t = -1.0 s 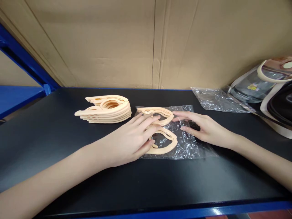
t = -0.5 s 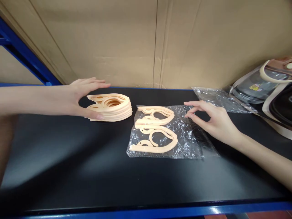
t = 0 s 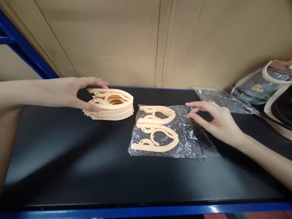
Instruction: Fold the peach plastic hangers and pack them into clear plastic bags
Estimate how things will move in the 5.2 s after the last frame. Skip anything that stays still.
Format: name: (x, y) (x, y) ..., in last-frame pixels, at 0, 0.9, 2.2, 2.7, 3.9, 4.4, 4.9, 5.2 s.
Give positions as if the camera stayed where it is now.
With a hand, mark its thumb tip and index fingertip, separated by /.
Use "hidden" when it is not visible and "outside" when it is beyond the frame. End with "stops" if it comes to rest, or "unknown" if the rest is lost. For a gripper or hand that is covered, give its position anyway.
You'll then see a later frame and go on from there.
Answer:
peach folding hanger: (111, 99) (186, 118) (181, 135) (168, 136) (159, 136) stops
peach folding hanger: hidden (112, 102) (112, 102) (112, 102) hidden (113, 102) (112, 101) (134, 98)
left hand: (107, 106)/(106, 88) (167, 144)/(170, 103) (153, 156)/(160, 119) (155, 155)/(160, 121) (154, 129)/(157, 96) (111, 110)/(111, 92) (111, 109)/(113, 92) (138, 108)/(136, 81)
right hand: (191, 114)/(186, 106) (190, 131)/(184, 103) (199, 143)/(184, 115) (189, 141)/(176, 117) (188, 119)/(184, 105) (193, 115)/(189, 105) stops

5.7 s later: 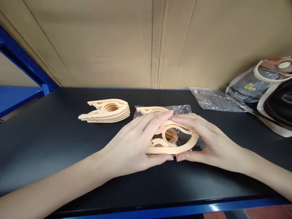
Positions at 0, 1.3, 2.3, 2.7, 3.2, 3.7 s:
peach folding hanger: (172, 137) (174, 125) (160, 125) (163, 128) hidden hidden
clear plastic bag with hangers: (171, 125) (171, 132) (173, 133) (165, 135) (162, 133) (153, 103)
left hand: (169, 154)/(174, 116) (159, 143)/(162, 118) (157, 148)/(176, 140) (159, 153)/(178, 143) (160, 157)/(179, 154) (162, 113)/(166, 112)
right hand: (176, 160)/(169, 123) (188, 139)/(178, 108) (190, 117)/(185, 103) (169, 118)/(162, 104) (160, 127)/(151, 111) (170, 91)/(164, 85)

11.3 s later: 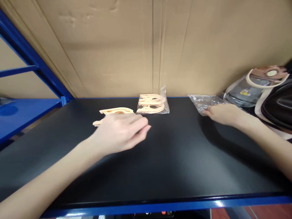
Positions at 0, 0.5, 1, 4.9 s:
empty clear plastic bag: (211, 104) (189, 161) (182, 159) (164, 145)
left hand: (146, 125)/(141, 129) (164, 158)/(163, 141) (157, 158)/(156, 128) unknown
right hand: (202, 109)/(208, 114) (179, 139)/(181, 142) (186, 135)/(178, 128) (183, 139)/(177, 130)

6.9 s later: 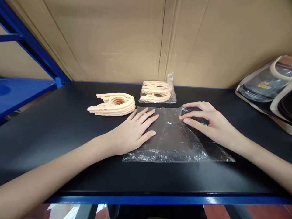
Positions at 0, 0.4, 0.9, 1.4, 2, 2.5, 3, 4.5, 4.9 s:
peach folding hanger: (114, 101) (114, 101) (114, 101) (113, 100) (110, 105) (112, 108) (104, 101) (196, 150) (188, 150)
empty clear plastic bag: (171, 136) (169, 136) (165, 137) stops
left hand: (156, 132)/(158, 116) (155, 133)/(157, 117) (153, 131)/(156, 110) (114, 100)/(106, 84) (111, 111)/(111, 93) (115, 121)/(122, 97) (120, 108)/(117, 91) (159, 129)/(160, 125) (160, 127)/(158, 127)
right hand: (185, 121)/(180, 121) (182, 124)/(189, 118) (182, 126)/(187, 121) (184, 122)/(183, 118) (186, 120)/(184, 118) (185, 120)/(184, 119) (187, 119)/(185, 117) (199, 189)/(172, 149) (200, 191)/(175, 137)

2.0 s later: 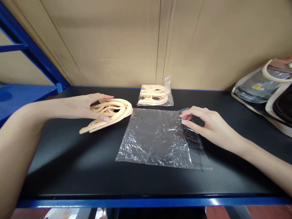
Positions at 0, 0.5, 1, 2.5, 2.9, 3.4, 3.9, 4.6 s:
peach folding hanger: (109, 109) (111, 112) (103, 106) (192, 151) (184, 152) (172, 141) (168, 145) (186, 123)
left hand: (110, 115)/(110, 97) (114, 125)/(121, 101) (118, 112)/(116, 96) (155, 132)/(157, 128) (156, 129)/(156, 130) (166, 168)/(162, 128) (168, 144)/(166, 132) (160, 144)/(161, 119)
right hand: (182, 123)/(181, 121) (181, 123)/(181, 121) (183, 122)/(181, 120) (195, 190)/(169, 151) (196, 192)/(170, 139) (171, 163)/(171, 127) (167, 165)/(164, 127) (184, 137)/(182, 108)

